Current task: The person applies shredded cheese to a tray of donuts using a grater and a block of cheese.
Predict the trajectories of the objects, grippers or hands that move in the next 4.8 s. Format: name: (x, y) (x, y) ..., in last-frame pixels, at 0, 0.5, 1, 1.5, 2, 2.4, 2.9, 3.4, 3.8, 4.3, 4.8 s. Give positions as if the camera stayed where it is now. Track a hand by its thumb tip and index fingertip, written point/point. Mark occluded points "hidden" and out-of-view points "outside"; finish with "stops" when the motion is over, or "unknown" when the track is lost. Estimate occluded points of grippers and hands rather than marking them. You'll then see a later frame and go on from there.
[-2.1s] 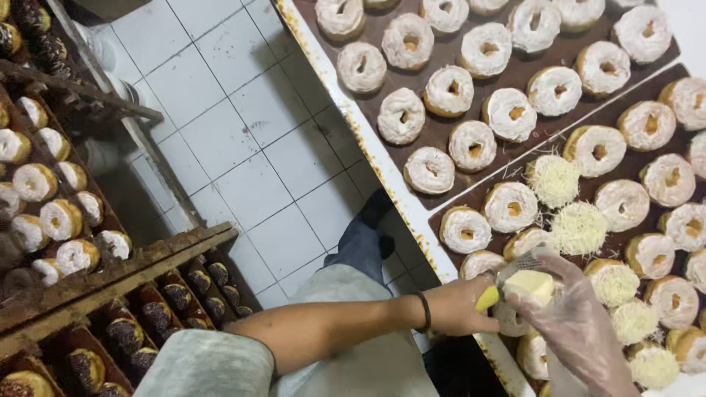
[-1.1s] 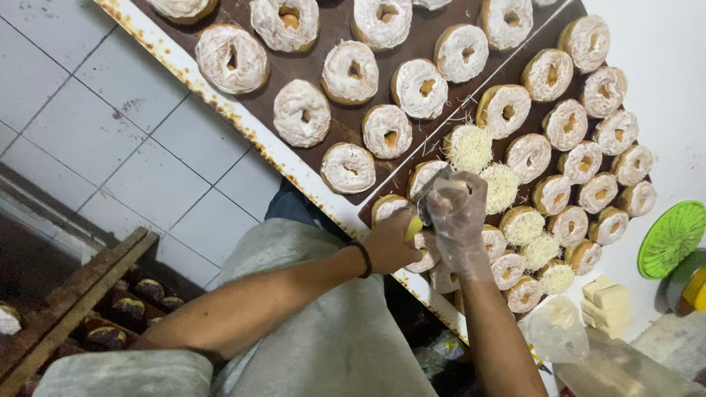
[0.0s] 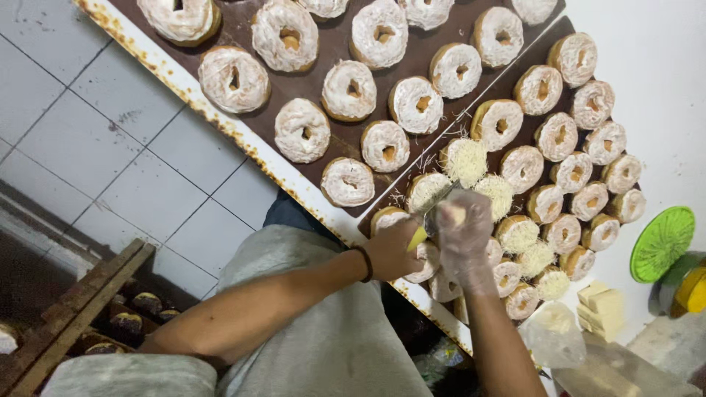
metal grater with yellow handle: (429, 218) (433, 228) (430, 215) (430, 218) (403, 164) (396, 164) (397, 164) (464, 217) (462, 220) (460, 229) (459, 228)
small block of cheese: (453, 215) (465, 207) (451, 209) (468, 225) (459, 235) (453, 244) (451, 241) (492, 234) (481, 232) (504, 224) (513, 223)
left hand: (420, 262)/(414, 231) (425, 269)/(420, 225) (417, 259)/(414, 235) (414, 270)/(417, 230) (391, 216)/(384, 174) (388, 216)/(380, 191) (386, 215)/(381, 191) (445, 257)/(442, 227) (456, 263)/(441, 238) (441, 267)/(436, 240) (438, 266)/(434, 240)
right hand: (440, 202)/(453, 197) (446, 193)/(459, 188) (439, 199)/(462, 196) (454, 210)/(461, 209) (449, 225)/(449, 207) (444, 239)/(445, 217) (445, 228)/(438, 207) (476, 241)/(502, 215) (476, 225)/(486, 217) (496, 210)/(505, 209) (506, 211)/(512, 214)

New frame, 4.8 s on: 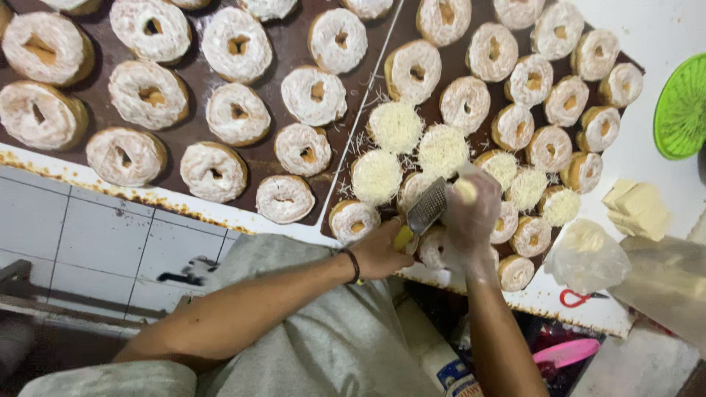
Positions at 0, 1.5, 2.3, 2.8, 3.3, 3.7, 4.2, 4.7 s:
metal grater with yellow handle: (422, 212) (423, 219) (416, 212) (340, 193) (426, 223) (468, 237) (471, 229) (470, 228)
small block of cheese: (463, 191) (452, 214) (494, 223) (447, 239) (489, 238) (484, 241) (486, 236) (484, 234)
left hand: (411, 259)/(404, 232) (415, 265)/(408, 245) (404, 263)/(410, 226) (344, 248)/(340, 218) (420, 275)/(410, 231) (485, 272)/(470, 241) (482, 273)/(468, 241) (483, 272)/(464, 242)
right hand: (450, 183)/(461, 181) (439, 209)/(443, 206) (490, 215)/(496, 206) (424, 230)/(432, 212) (474, 249)/(495, 214) (473, 248)/(489, 218) (502, 235)/(495, 208) (497, 225)/(490, 209)

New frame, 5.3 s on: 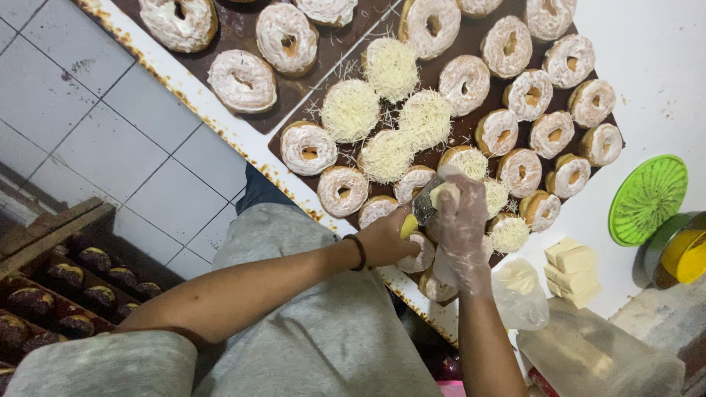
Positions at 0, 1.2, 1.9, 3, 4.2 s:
metal grater with yellow handle: (421, 207) (417, 200) (421, 206) (414, 177) (426, 222)
small block of cheese: (445, 196) (440, 203) (436, 210) (484, 211) (500, 270)
left hand: (418, 249)/(410, 209) (406, 250)/(401, 208) (414, 253)/(417, 219) (399, 228)/(395, 185) (407, 263)/(405, 238)
right hand: (446, 186)/(450, 177) (431, 190)/(436, 183) (423, 209)/(430, 191) (489, 203)/(485, 193) (497, 271)/(511, 259)

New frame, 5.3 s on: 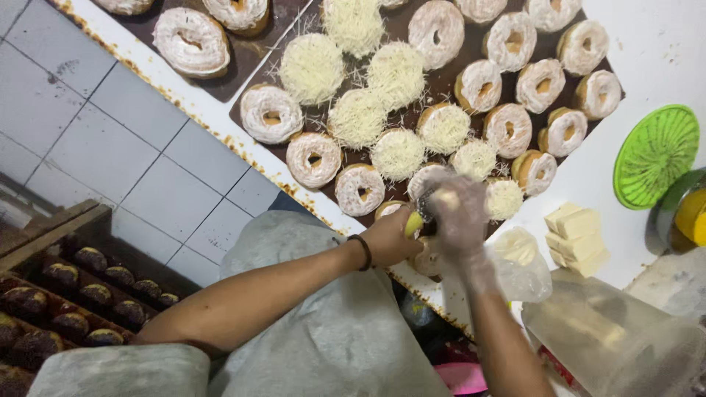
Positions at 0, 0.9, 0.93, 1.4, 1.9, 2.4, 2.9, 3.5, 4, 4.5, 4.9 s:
metal grater with yellow handle: (424, 206) (428, 206) (427, 205) (426, 214) (421, 215) (394, 150) (383, 137) (387, 142) (442, 222) (464, 233) (463, 227)
small block of cheese: (445, 201) (469, 201) (456, 207) (459, 209) (443, 205) (452, 209) (442, 206) (452, 224) (481, 238) (490, 241) (481, 239)
left hand: (422, 247)/(417, 207) (411, 252)/(409, 221) (413, 249)/(409, 223) (413, 255)/(415, 222) (418, 252)/(417, 224) (377, 203)/(378, 173) (379, 187)/(374, 168) (376, 194)/(372, 164) (427, 265)/(421, 237) (456, 274)/(445, 245) (464, 271)/(449, 247)
right hand: (429, 198)/(427, 200) (462, 192)/(469, 188) (447, 198)/(456, 194) (446, 198)/(455, 200) (432, 193)/(437, 193) (438, 200)/(438, 194) (427, 197)/(427, 179) (454, 202)/(443, 194) (467, 236)/(490, 208) (485, 243)/(488, 223) (475, 247)/(479, 232)

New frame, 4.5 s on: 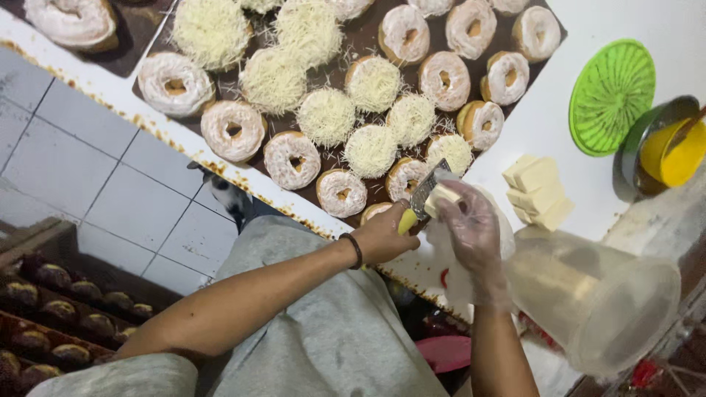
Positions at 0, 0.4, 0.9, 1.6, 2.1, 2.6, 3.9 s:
metal grater with yellow handle: (422, 197) (421, 191) (410, 196) (413, 186) (402, 192) (405, 190) (411, 208)
small block of cheese: (443, 200) (433, 198) (443, 167) (419, 188) (413, 189) (420, 188) (457, 202)
left hand: (416, 241)/(406, 213) (424, 236)/(410, 215) (411, 238)/(402, 214) (404, 232)/(400, 206) (392, 233)/(390, 206) (389, 231)/(390, 191) (386, 241)/(388, 221)
right hand: (437, 202)/(441, 180) (427, 208)/(430, 191) (435, 178)/(433, 170) (415, 196)/(423, 185) (414, 198)/(412, 192) (412, 194)/(419, 190) (448, 199)/(454, 196)

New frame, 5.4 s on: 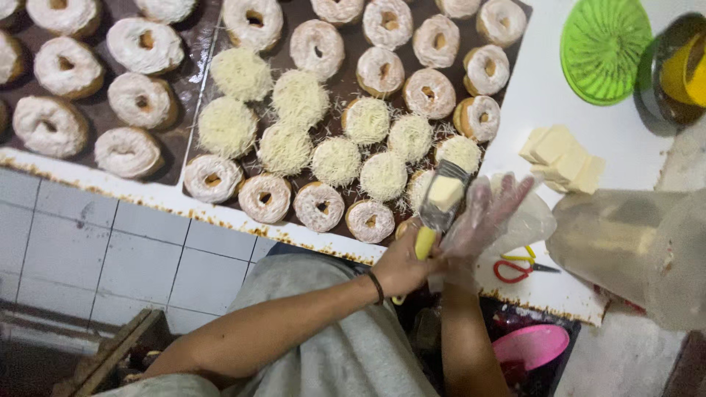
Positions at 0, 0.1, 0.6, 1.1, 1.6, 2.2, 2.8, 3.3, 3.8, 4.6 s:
metal grater with yellow handle: (438, 210) (444, 216) (387, 209) (280, 212) (212, 214) (196, 211) (194, 192) (206, 194) (200, 188) (190, 187)
small block of cheese: (445, 192) (451, 201) (393, 194) (297, 198) (214, 214) (199, 208) (197, 193) (175, 186) (179, 178) (215, 161)
left hand: (448, 263)/(435, 236) (455, 269)/(443, 240) (402, 266)/(391, 241) (276, 269)/(278, 234) (208, 269)/(215, 241) (197, 262)/(205, 238) (202, 244)/(210, 220) (207, 232)/(214, 221) (201, 222)/(208, 214) (183, 231)/(194, 215)
right hand: (483, 186)/(536, 178) (479, 190)/(539, 186) (415, 210)/(423, 184) (290, 216)/(309, 194) (208, 224)/(210, 198) (192, 222)/(201, 189) (185, 196)/(196, 180) (182, 197)/(163, 188) (180, 186)/(177, 190) (204, 155)/(201, 162)

